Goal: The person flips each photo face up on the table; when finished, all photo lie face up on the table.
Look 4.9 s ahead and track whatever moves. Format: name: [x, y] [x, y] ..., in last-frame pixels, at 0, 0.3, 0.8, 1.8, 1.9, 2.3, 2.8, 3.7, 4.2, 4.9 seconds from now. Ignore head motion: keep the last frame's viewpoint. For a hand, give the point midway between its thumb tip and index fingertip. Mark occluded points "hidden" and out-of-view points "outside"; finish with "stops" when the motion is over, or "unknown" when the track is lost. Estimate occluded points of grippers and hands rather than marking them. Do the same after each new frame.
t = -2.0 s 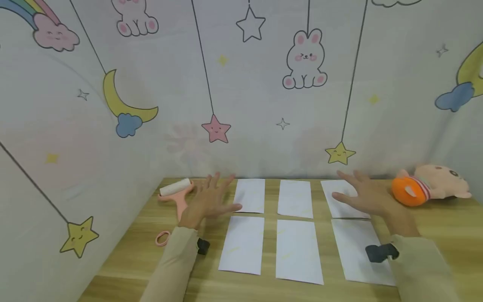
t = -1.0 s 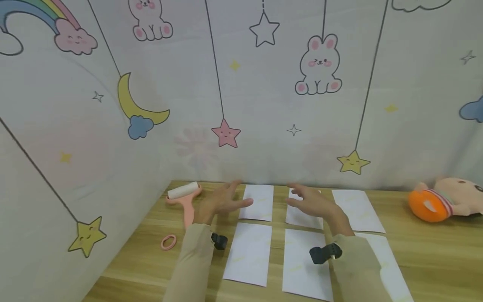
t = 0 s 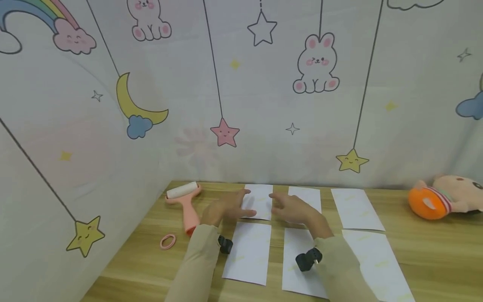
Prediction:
sunset photo with white back: [257, 202] [257, 202] [257, 202] [258, 201] [259, 200] [263, 195] [268, 191] [262, 197] [259, 194] [257, 197]
left hand: [249, 200] [249, 202] [250, 205] [248, 205] [249, 205] [255, 204] [266, 192] [261, 187] [252, 186] [245, 195]
right hand: [267, 201] [267, 202] [267, 204] [267, 202] [266, 202] [264, 197] [266, 182] [258, 191] [257, 200] [260, 207]

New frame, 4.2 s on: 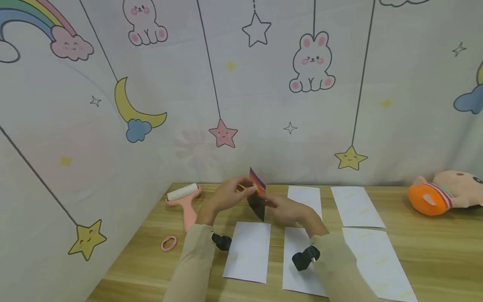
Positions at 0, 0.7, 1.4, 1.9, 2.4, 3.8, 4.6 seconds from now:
left hand: [251, 186] [244, 195] [244, 203] [251, 199] [271, 198] [290, 209] [293, 208]
right hand: [256, 200] [260, 207] [262, 206] [274, 199] [290, 201] [312, 200] [311, 203]

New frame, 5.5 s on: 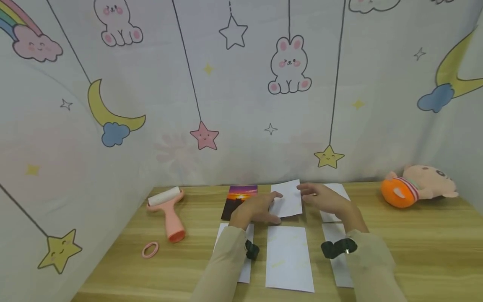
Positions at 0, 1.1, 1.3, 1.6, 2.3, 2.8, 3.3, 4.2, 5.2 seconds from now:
autumn dog photo with white back: [287, 199] [277, 199] [277, 199] [282, 196] [289, 205] [287, 203] stops
left hand: [277, 208] [282, 195] [280, 192] [272, 188] [276, 207] [273, 213] [273, 212] [305, 204] [318, 210]
right hand: [294, 192] [285, 182] [284, 183] [283, 186] [286, 198] [288, 201] [292, 200] [321, 197] [341, 200]

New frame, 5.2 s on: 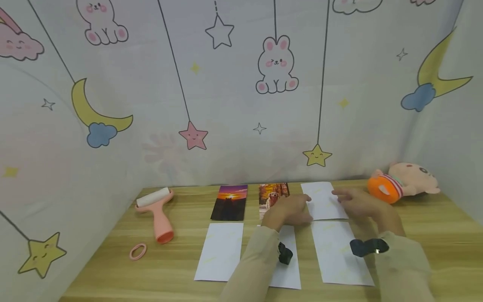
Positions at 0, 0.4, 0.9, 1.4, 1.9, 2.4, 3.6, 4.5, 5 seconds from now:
man's portrait photo with white back: [324, 200] [322, 200] [319, 197] [319, 197] [321, 200] [322, 197] [316, 192] [306, 196] [306, 195]
left hand: [306, 208] [307, 209] [307, 209] [307, 208] [307, 206] [307, 207] [313, 187] [301, 185] [295, 188]
right hand: [329, 198] [327, 199] [325, 199] [325, 198] [327, 197] [326, 196] [317, 178] [303, 193] [303, 196]

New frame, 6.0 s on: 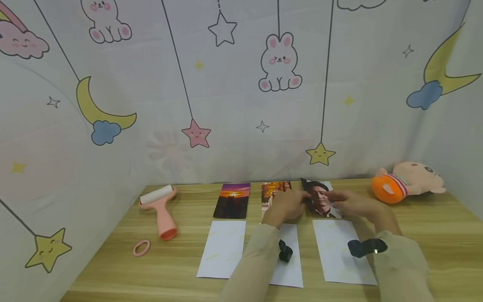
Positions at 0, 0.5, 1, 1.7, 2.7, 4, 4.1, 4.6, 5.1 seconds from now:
left hand: [302, 198] [305, 204] [306, 204] [305, 201] [290, 188] [234, 210] [231, 211] [215, 215] [210, 225]
right hand: [323, 200] [325, 201] [326, 201] [319, 194] [296, 187] [252, 199] [249, 200] [236, 207] [231, 219]

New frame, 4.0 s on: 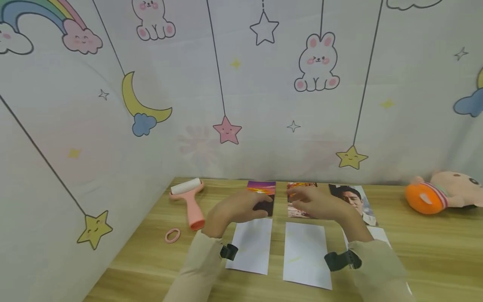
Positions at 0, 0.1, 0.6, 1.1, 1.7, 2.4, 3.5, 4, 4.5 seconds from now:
left hand: [264, 207] [261, 208] [246, 211] [239, 220] [241, 223] [241, 223] [250, 217] stops
right hand: [283, 198] [280, 199] [266, 204] [261, 216] [265, 223] [267, 226] [266, 226] [264, 224] [260, 217]

